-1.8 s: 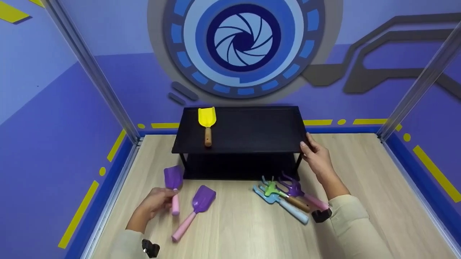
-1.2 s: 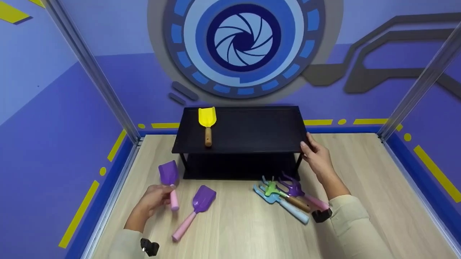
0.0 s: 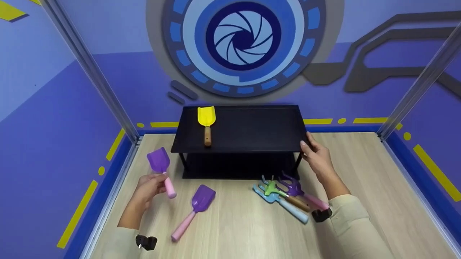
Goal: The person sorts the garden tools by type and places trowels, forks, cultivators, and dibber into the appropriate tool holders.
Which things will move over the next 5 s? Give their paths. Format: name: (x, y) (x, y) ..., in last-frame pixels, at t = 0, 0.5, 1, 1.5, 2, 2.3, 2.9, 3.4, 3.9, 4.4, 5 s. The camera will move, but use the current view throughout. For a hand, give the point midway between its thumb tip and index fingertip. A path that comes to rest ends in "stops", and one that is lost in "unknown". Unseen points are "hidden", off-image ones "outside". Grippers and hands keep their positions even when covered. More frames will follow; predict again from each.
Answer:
purple trowel with pink handle: (164, 172) (160, 169) (160, 168) (160, 168) (159, 167) (158, 167) (158, 162) (163, 156) (167, 152) (173, 151) (183, 148)
left hand: (171, 179) (168, 175) (168, 175) (168, 175) (167, 173) (167, 173) (166, 169) (171, 163) (174, 160) (181, 159) (190, 154)

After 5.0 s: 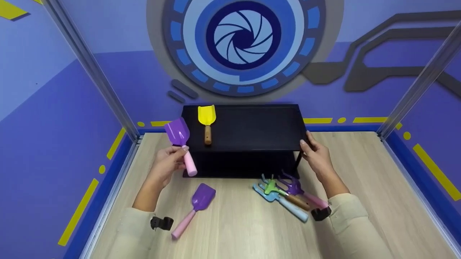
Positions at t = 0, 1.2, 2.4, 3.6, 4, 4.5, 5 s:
purple trowel with pink handle: (183, 146) (210, 143) (226, 143) (239, 139) (241, 138) stops
left hand: (191, 153) (216, 150) (232, 150) (246, 147) (247, 144) stops

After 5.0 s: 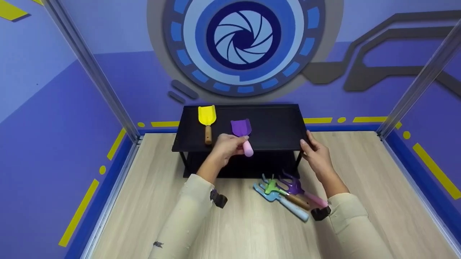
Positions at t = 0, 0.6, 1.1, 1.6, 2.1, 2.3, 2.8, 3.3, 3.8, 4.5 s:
purple trowel with pink handle: (244, 137) (243, 134) (243, 131) (242, 128) (242, 127) (242, 127) (241, 126) stops
left hand: (249, 143) (251, 141) (249, 139) (249, 137) (248, 135) (248, 135) (247, 134) stops

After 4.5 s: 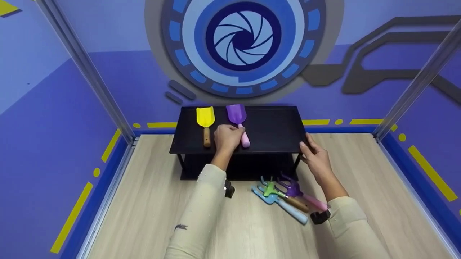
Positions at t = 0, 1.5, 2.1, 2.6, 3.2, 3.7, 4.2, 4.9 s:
left hand: (245, 133) (241, 129) (247, 136) (245, 162) (219, 186) (198, 193) (198, 210) (195, 214)

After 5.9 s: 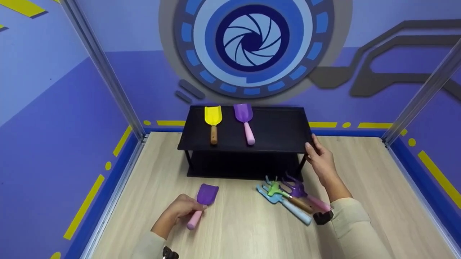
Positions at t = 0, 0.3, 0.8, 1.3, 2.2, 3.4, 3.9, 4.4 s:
purple trowel with pink handle: (203, 206) (204, 206) (203, 203) (194, 197) (174, 184) (164, 156) (165, 148) (180, 142)
left hand: (207, 211) (208, 211) (207, 207) (197, 201) (177, 188) (168, 161) (170, 153) (183, 147)

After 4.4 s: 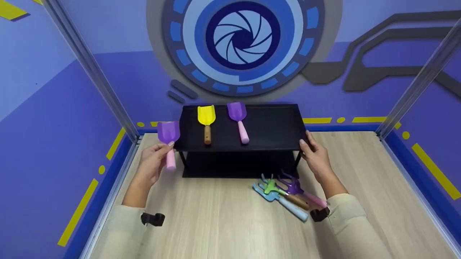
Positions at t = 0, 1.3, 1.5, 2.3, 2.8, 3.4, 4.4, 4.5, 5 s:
purple trowel with pink handle: (170, 145) (211, 137) (220, 137) (261, 137) (269, 139) stops
left hand: (176, 148) (216, 143) (225, 143) (267, 143) (274, 145) stops

